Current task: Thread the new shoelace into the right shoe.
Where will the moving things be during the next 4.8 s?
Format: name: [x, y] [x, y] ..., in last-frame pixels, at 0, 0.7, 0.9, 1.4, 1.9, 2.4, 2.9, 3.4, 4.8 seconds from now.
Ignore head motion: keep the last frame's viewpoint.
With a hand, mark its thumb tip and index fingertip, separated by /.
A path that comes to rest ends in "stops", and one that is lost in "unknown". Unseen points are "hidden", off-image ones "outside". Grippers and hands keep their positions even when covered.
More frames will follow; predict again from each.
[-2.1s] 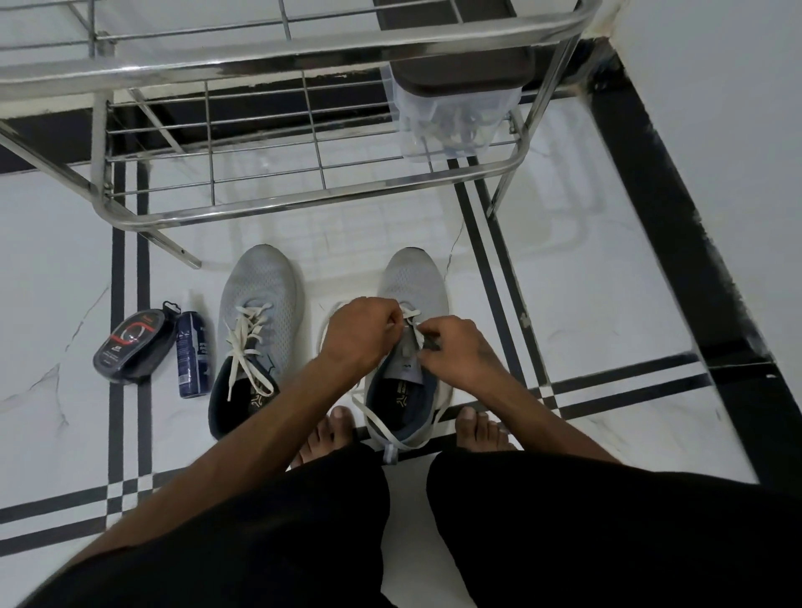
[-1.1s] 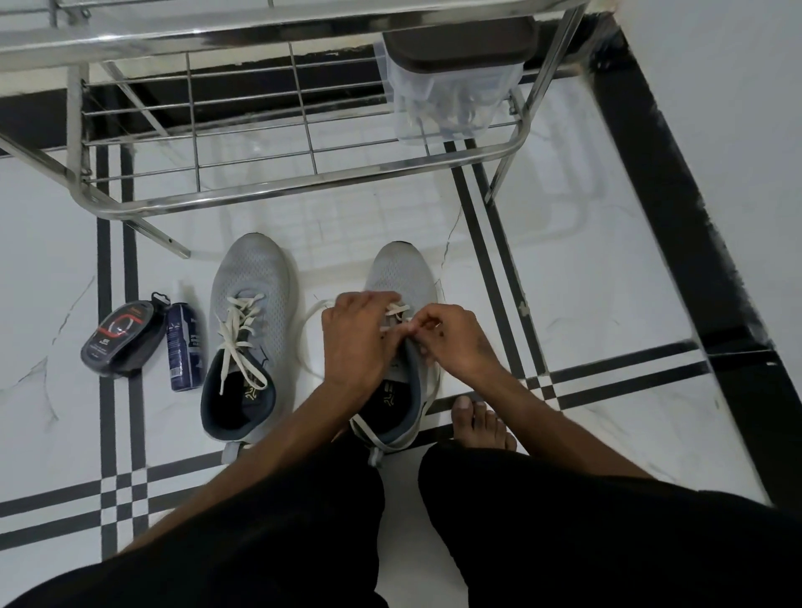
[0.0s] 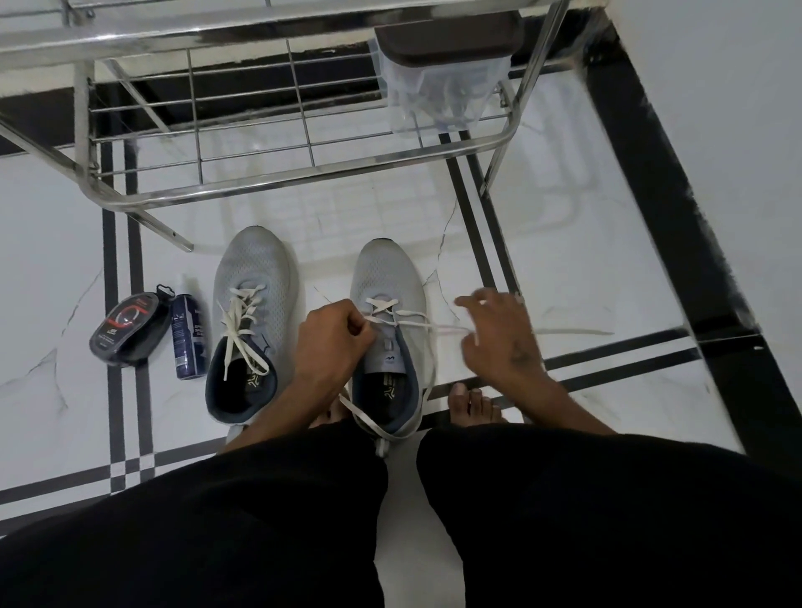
grey sneaker: [390, 338] [396, 340] [398, 340] [400, 340] [399, 335] [396, 346] [396, 346] [392, 342] [406, 344]
white shoelace: [395, 317] [396, 315] [402, 316] [409, 319] [436, 324] [414, 310] [404, 316] [399, 318] [395, 319]
left hand: [368, 327]/[363, 334] [373, 328]/[367, 333] [374, 327]/[368, 332] [381, 326]/[388, 300] [397, 354]/[421, 328] [398, 286]/[404, 294] [406, 306]/[404, 311] [390, 332]/[374, 313] [381, 335]/[386, 321]
right hand: [469, 336]/[460, 306] [425, 325]/[434, 321] [434, 322]/[446, 322] [440, 364]/[440, 368] [463, 282]/[455, 270] [470, 264]/[467, 243] [400, 326]/[396, 264] [422, 311]/[394, 306] [401, 324]/[406, 315]

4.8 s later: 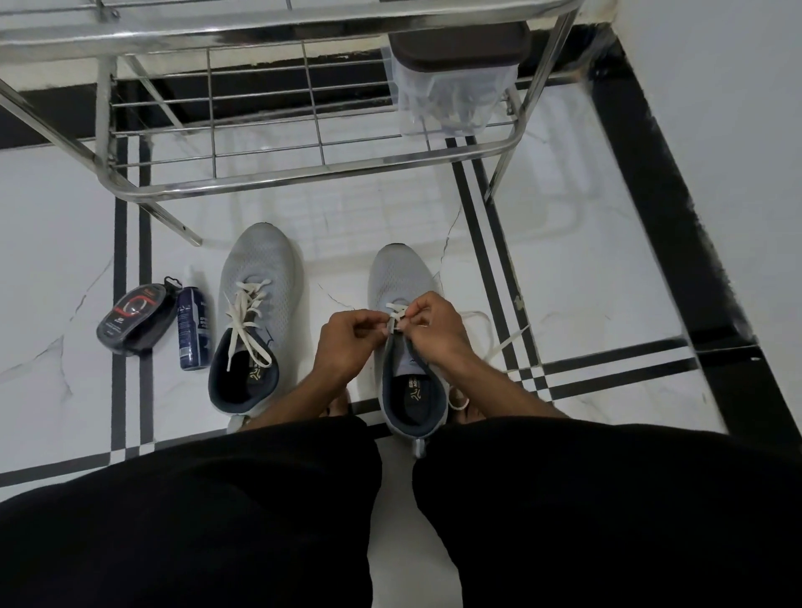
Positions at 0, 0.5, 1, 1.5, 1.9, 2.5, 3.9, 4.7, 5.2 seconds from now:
grey sneaker: [407, 341] [409, 341] [411, 324] [410, 330] [410, 325] [395, 322] [395, 322] [392, 312] [396, 312]
white shoelace: [397, 317] [397, 315] [402, 302] [404, 304] [408, 302] [392, 308] [392, 293] [381, 292] [386, 288]
left hand: [382, 333]/[388, 319] [389, 329]/[389, 332] [265, 288]/[270, 283] [348, 313]/[345, 315] [372, 315]/[370, 298] [382, 305]/[366, 288] [391, 305]/[390, 309] [368, 318]/[380, 305] [364, 312]/[382, 306]
right hand: [403, 323]/[408, 314] [397, 323]/[402, 316] [419, 337]/[440, 324] [426, 328]/[440, 330] [428, 326]/[442, 325] [438, 305]/[432, 296] [408, 296]/[400, 289] [383, 304]/[379, 302] [383, 307]/[379, 309]

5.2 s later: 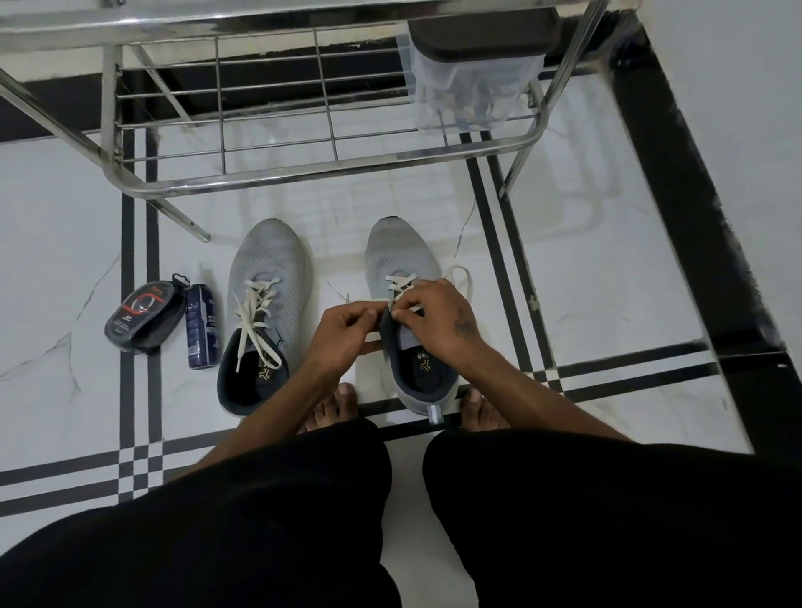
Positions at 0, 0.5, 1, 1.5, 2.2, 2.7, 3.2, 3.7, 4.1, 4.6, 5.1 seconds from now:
white shoelace: [399, 288] [408, 301] [414, 298] [412, 299] [413, 295] [372, 293] [398, 292] [406, 296] [423, 292] [427, 293] [435, 299]
left hand: [376, 313]/[394, 307] [342, 323]/[337, 326] [403, 322]/[395, 321] [374, 331]/[365, 309] [371, 311]/[368, 281] [354, 249]/[372, 251] [368, 254]/[373, 255] [351, 299]/[327, 243] [419, 297]/[416, 301] [435, 307]/[436, 303] [433, 306]/[427, 305]
right hand: [395, 308]/[391, 309] [452, 327]/[462, 324] [445, 328]/[458, 326] [449, 327]/[464, 326] [445, 331]/[460, 328] [372, 356]/[362, 305] [397, 324]/[390, 273] [442, 299]/[432, 294] [437, 299]/[449, 293] [457, 323]/[447, 318] [454, 321]/[444, 317]

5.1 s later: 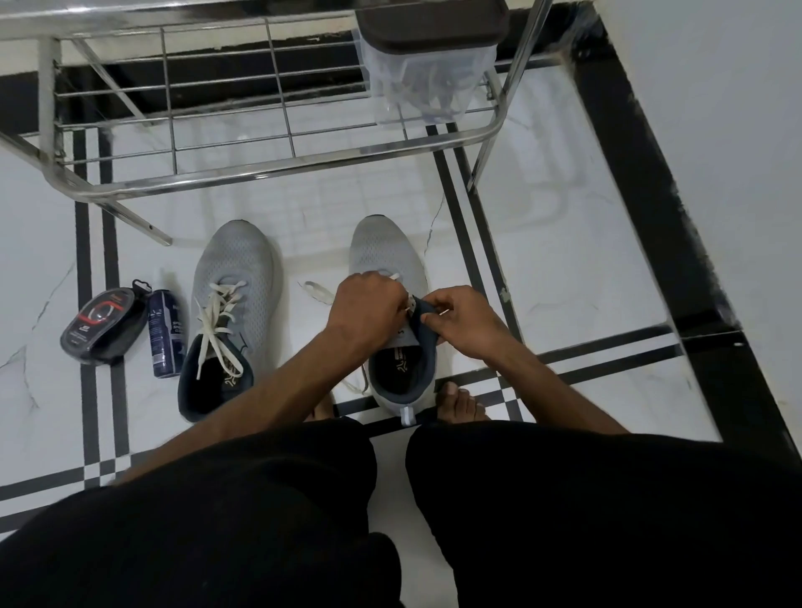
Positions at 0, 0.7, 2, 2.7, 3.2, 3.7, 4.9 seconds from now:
white shoelace: [405, 295] [390, 276] [379, 296] [403, 300] [384, 310] [378, 303] [382, 297]
left hand: [403, 301]/[397, 301] [400, 296]/[401, 298] [369, 315]/[354, 322] [403, 311]/[417, 309] [343, 320]/[342, 340] [362, 307]/[356, 296] [357, 337]/[365, 330]
right hand: [425, 315]/[414, 312] [426, 295]/[412, 306] [414, 322]/[404, 306] [401, 278]/[396, 247] [442, 297]/[440, 285] [385, 321]/[377, 294] [374, 332]/[368, 326]

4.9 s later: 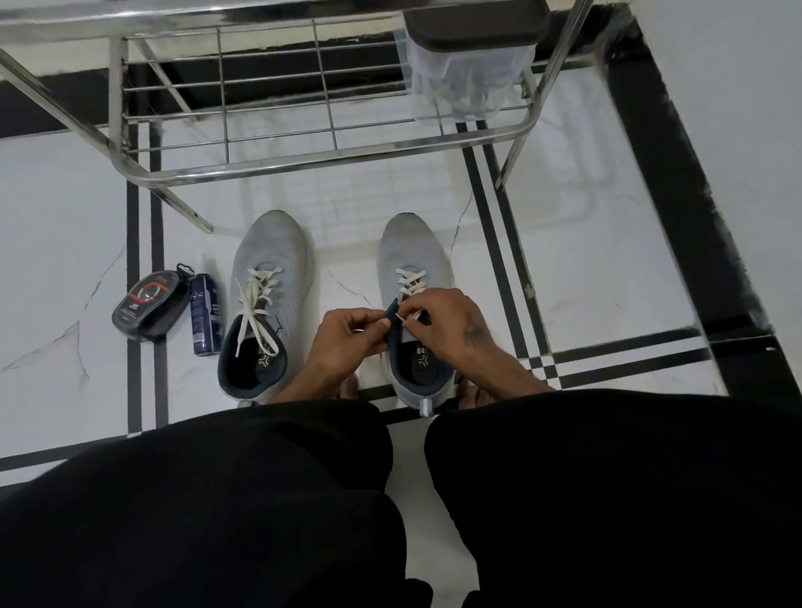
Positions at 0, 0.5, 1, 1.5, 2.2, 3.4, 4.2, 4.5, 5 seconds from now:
white shoelace: [411, 287] [414, 281] [411, 283] [413, 301] [412, 300] [410, 294] [394, 294] [396, 286] [411, 294]
left hand: [386, 324]/[394, 318] [386, 320]/[396, 313] [385, 317]/[400, 312] [335, 328]/[334, 331] [333, 358]/[325, 362] [363, 286]/[352, 289] [372, 275]/[376, 264] [359, 249]/[357, 238] [422, 309]/[427, 290]
right hand: [403, 320]/[397, 314] [406, 310]/[404, 311] [410, 310]/[414, 300] [448, 317]/[462, 312] [451, 312]/[464, 311] [431, 296]/[424, 295] [406, 304]/[401, 295] [408, 307]/[397, 315] [417, 311]/[414, 308]

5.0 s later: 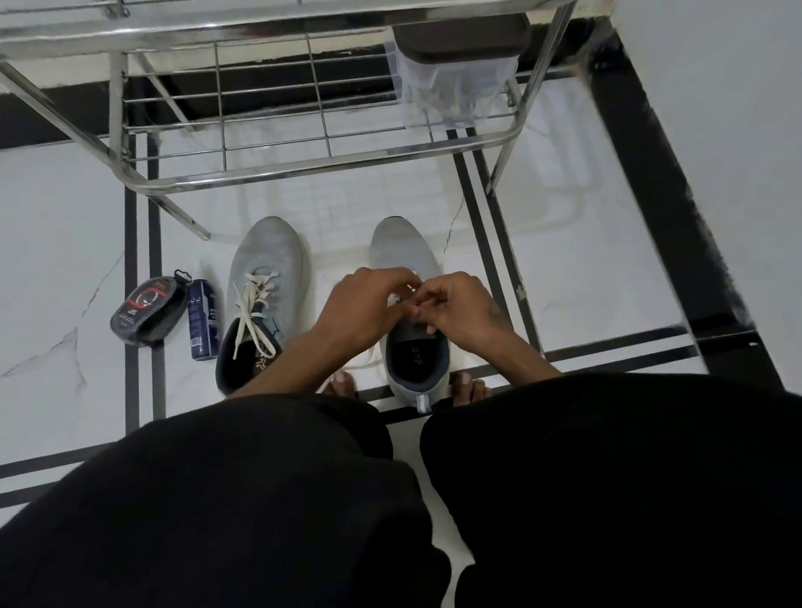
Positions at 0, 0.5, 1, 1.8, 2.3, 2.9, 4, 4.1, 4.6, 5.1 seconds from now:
grey sneaker: [410, 313] [410, 313] [413, 308] [414, 304] [408, 303] [407, 305] [418, 327] stops
white shoelace: [405, 295] [411, 286] [413, 281] [413, 279] [404, 292] [406, 290] [417, 300] [418, 301] [419, 300] [411, 283]
left hand: [415, 309]/[420, 290] [421, 307]/[421, 303] [432, 304]/[430, 305] [428, 307]/[427, 310] [378, 327]/[354, 291] [378, 327]/[364, 329] [381, 185]/[383, 183] [394, 185]/[398, 180] [404, 172]/[393, 117] [417, 197]/[413, 193]
right hand: [411, 311]/[407, 308] [430, 302]/[442, 286] [449, 322]/[440, 316] [448, 308]/[435, 302] [499, 307]/[488, 307] [507, 319]/[501, 322] [462, 158]/[456, 165] [451, 156]/[442, 153] [442, 149]/[477, 119] [410, 243]/[397, 232]

